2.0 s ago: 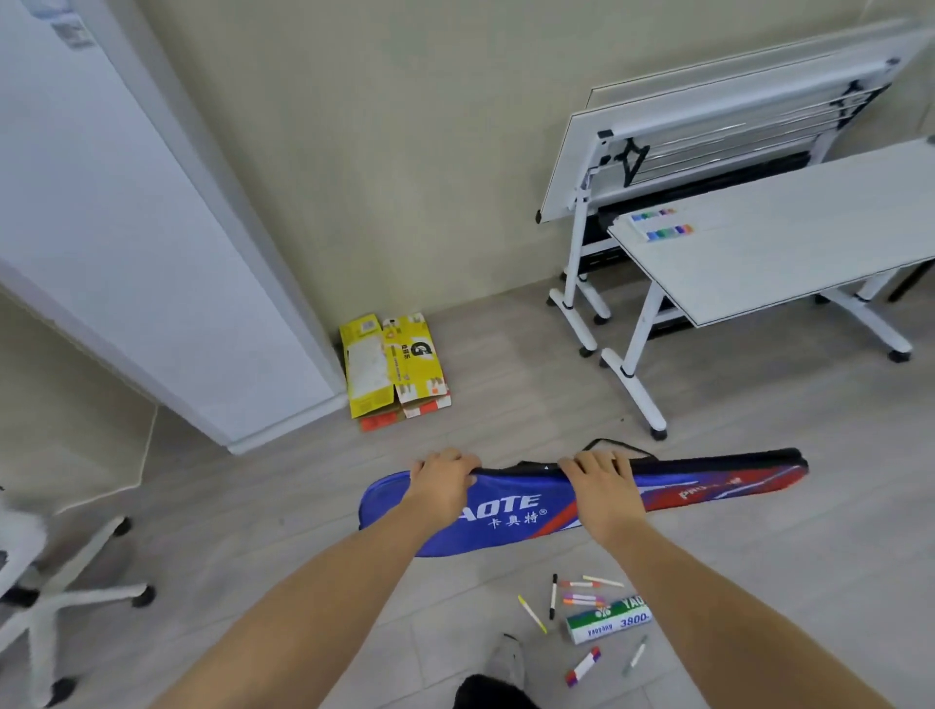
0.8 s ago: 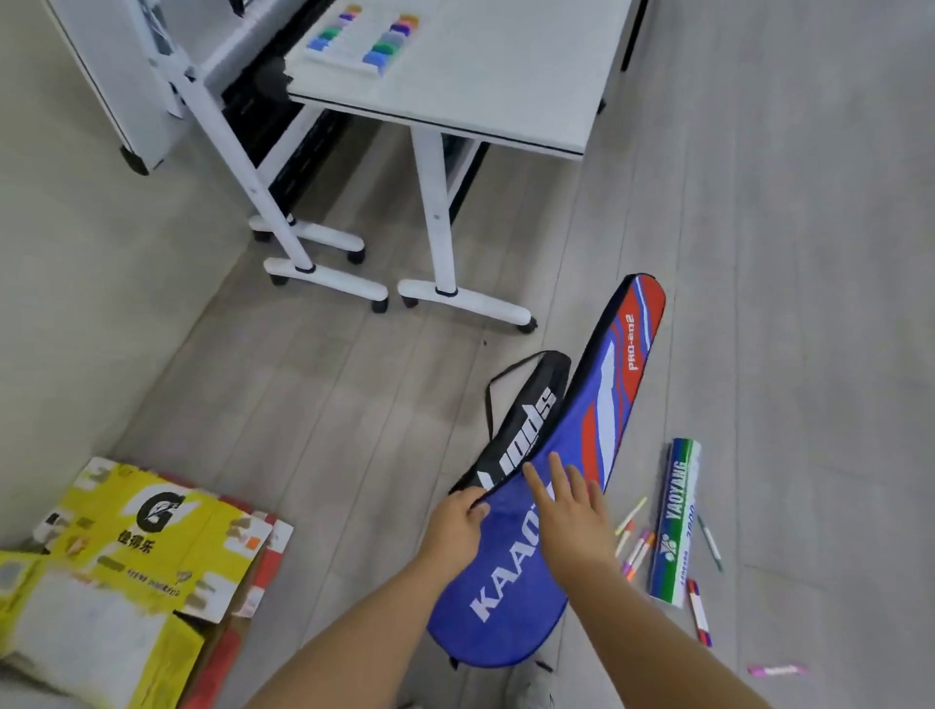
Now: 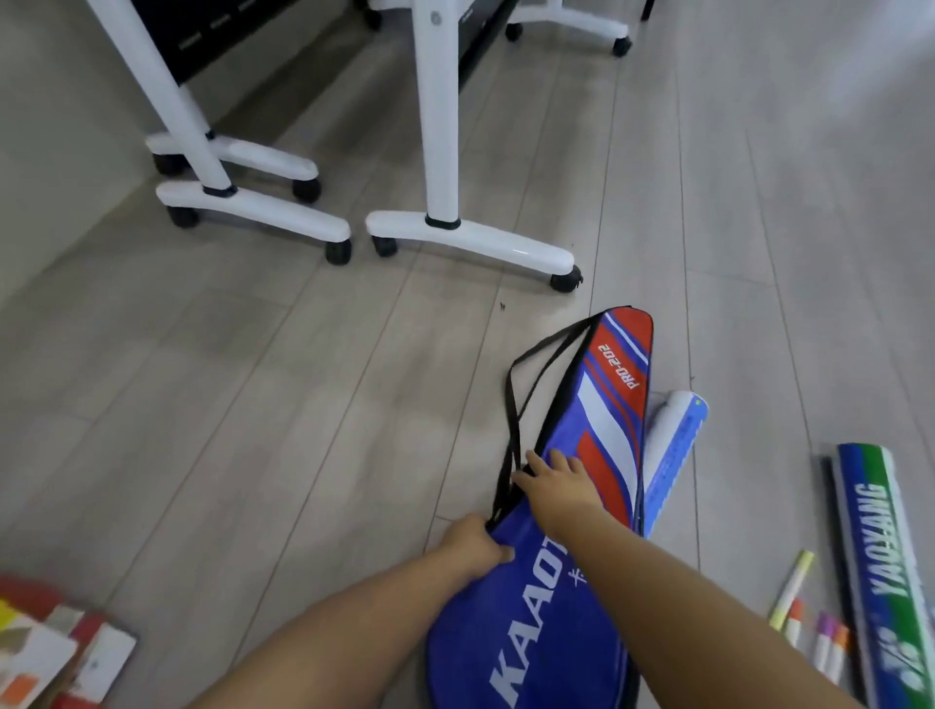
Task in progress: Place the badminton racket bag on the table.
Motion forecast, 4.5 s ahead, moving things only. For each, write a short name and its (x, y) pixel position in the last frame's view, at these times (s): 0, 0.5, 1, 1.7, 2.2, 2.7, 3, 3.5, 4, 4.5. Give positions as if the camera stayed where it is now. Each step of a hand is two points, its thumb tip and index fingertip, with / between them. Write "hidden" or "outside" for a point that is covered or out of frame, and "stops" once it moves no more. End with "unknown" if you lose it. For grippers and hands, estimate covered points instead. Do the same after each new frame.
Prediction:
blue and red racket bag: (570, 512) (684, 292) hidden hidden hidden hidden outside outside outside outside
left hand: (518, 551)/(500, 537) (503, 398)/(527, 374) unknown
right hand: (547, 504)/(516, 465) (654, 370)/(599, 295) unknown

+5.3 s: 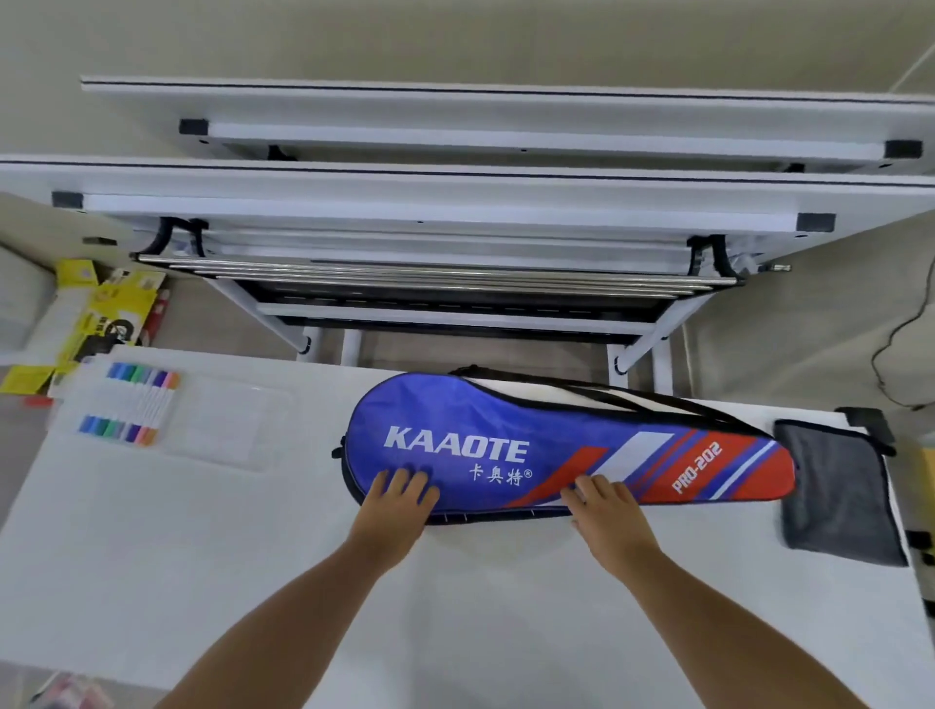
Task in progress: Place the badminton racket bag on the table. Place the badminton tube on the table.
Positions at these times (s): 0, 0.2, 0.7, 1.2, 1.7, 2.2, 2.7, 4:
blue and red racket bag: (555, 456) (561, 450) (576, 446) (582, 445) stops
left hand: (398, 555)/(415, 510) (394, 540)/(413, 513) (417, 517)/(432, 497) (431, 539)/(432, 500) outside outside outside outside
right hand: (599, 547)/(581, 511) (605, 540)/(581, 517) (618, 527)/(601, 505) (595, 525)/(576, 496) outside/(284, 675) outside outside (188, 545)/(186, 519)

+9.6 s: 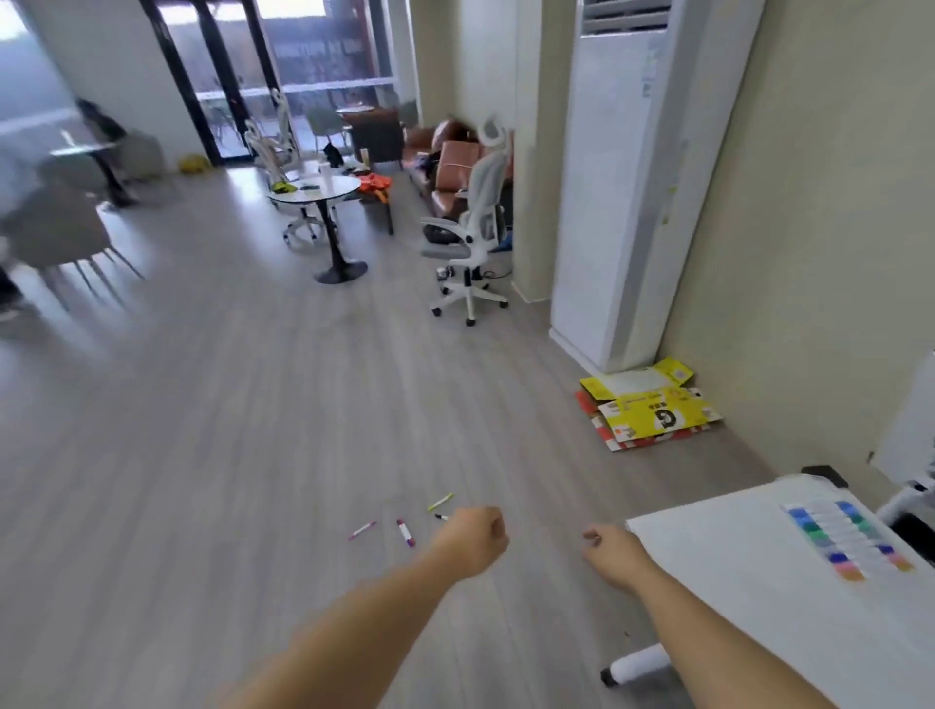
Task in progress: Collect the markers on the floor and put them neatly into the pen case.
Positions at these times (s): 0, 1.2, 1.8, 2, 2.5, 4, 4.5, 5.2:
pink marker: (362, 529) (362, 529) (362, 529) (363, 526) (372, 527) (378, 522) (392, 519) (424, 530)
teal marker: (403, 576) (403, 576) (403, 576) (401, 568) (395, 548) (379, 534) hidden hidden
dark blue marker: (403, 532) (403, 532) (403, 532) (403, 532) (403, 532) (388, 522) (396, 518) (428, 528)
red marker: (408, 532) (408, 532) (408, 532) (408, 532) (408, 532) (399, 523) (402, 535) (432, 527)
left hand: (501, 538)/(496, 544) (315, 438)/(315, 448) (357, 519)/(358, 516) (356, 532)/(356, 524) (366, 533)/(366, 528) (387, 519)/(386, 526) (392, 522)/(391, 518) (421, 528)/(421, 524)
right hand: (590, 555)/(585, 543) (375, 449)/(374, 453) (383, 548)/(385, 547) (391, 565)/(389, 561) (395, 548)/(395, 546) (390, 528)/(392, 533) (405, 534)/(406, 532) (425, 527)/(424, 519)

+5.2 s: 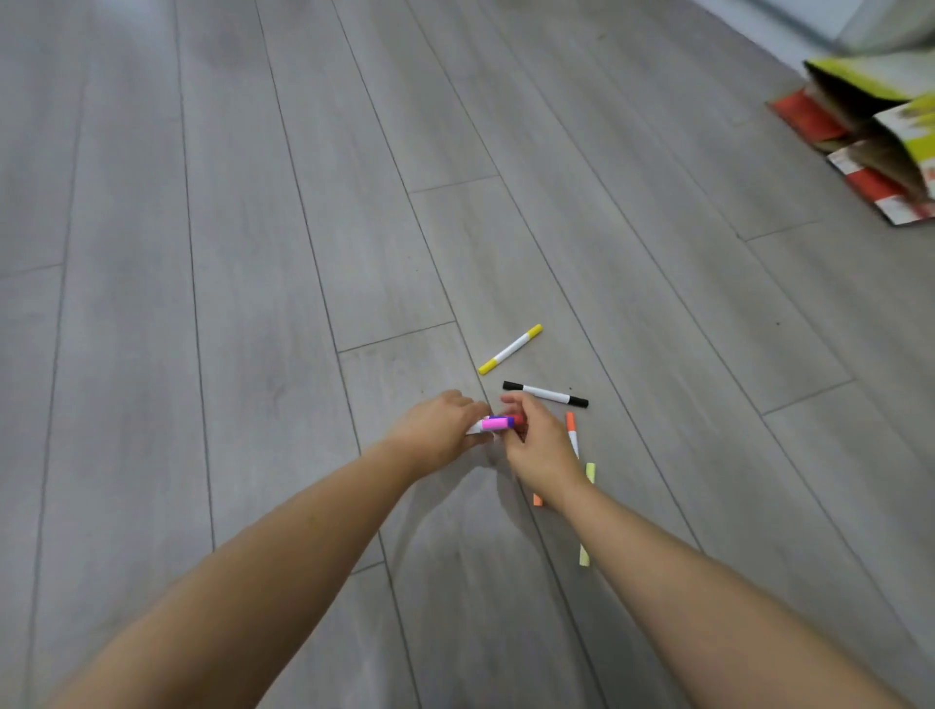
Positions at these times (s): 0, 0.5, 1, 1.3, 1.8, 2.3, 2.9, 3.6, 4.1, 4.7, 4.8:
pink marker: (489, 425) (491, 437) (530, 440) (501, 437) (465, 435) (470, 424) (338, 422) (444, 369) (542, 332) (786, 336) outside
dark blue marker: (504, 421) (496, 427) (530, 434) (501, 430) (468, 428) (473, 416) (343, 412) (445, 361) (536, 330) (735, 347) outside
red marker: (517, 420) hidden hidden hidden hidden hidden hidden hidden hidden (764, 348) outside
red-orange marker: (573, 436) (559, 430) (609, 475) (580, 442) (548, 415) (517, 438) (364, 496) (506, 375) (593, 407) hidden hidden
pale yellow-green marker: (587, 515) (587, 515) (607, 488) (585, 479) (550, 463) (517, 449) (369, 510) (515, 394) (601, 422) (860, 419) outside
purple marker: (548, 462) (548, 462) (548, 462) (548, 462) (542, 425) (503, 423) (361, 516) (505, 382) (594, 413) (829, 400) outside
orange marker: (536, 497) (536, 497) (536, 497) (536, 497) (536, 497) (536, 497) (389, 551) hidden hidden hidden hidden
black marker: (545, 393) (545, 393) (545, 393) (545, 393) (545, 393) (545, 393) (545, 393) (583, 400) (609, 404) hidden hidden
left hand: (495, 431)/(486, 415) (467, 435)/(484, 414) (484, 439)/(505, 427) (469, 436)/(483, 420) (439, 438)/(454, 416) (445, 434)/(459, 409) (318, 428)/(325, 409) (422, 378)/(425, 365) (531, 350)/(514, 343) (663, 346)/(680, 330) (852, 270)/(910, 233)
right hand: (506, 426)/(498, 401) (569, 442)/(571, 438) (604, 496)/(620, 488) (584, 456)/(592, 461) (544, 425)/(563, 435) (516, 457)/(535, 449) (375, 524)/(400, 504) (548, 399)/(531, 376) (613, 431)/(623, 419) (847, 453)/(870, 454) outside

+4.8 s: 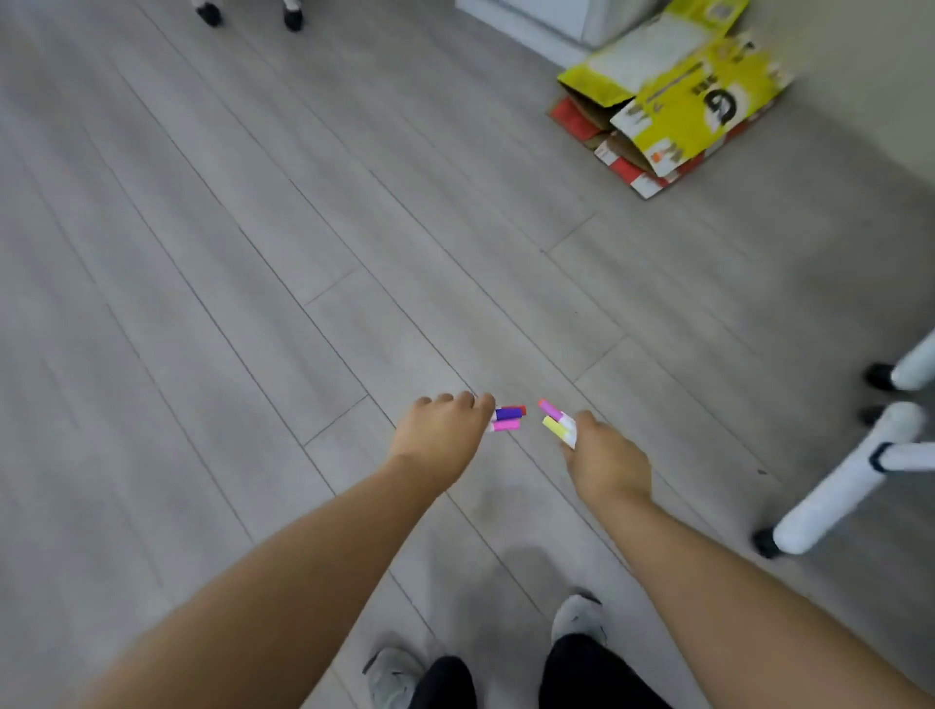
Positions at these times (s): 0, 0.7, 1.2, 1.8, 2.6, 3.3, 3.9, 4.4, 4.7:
pink marker: (504, 425) hidden hidden outside outside outside stops
dark blue marker: (507, 414) hidden hidden outside outside outside stops
red marker: (520, 411) hidden hidden outside outside hidden outside outside outside
pale yellow-green marker: (558, 430) hidden hidden outside outside outside stops
purple marker: (554, 412) hidden hidden outside outside hidden hidden hidden hidden

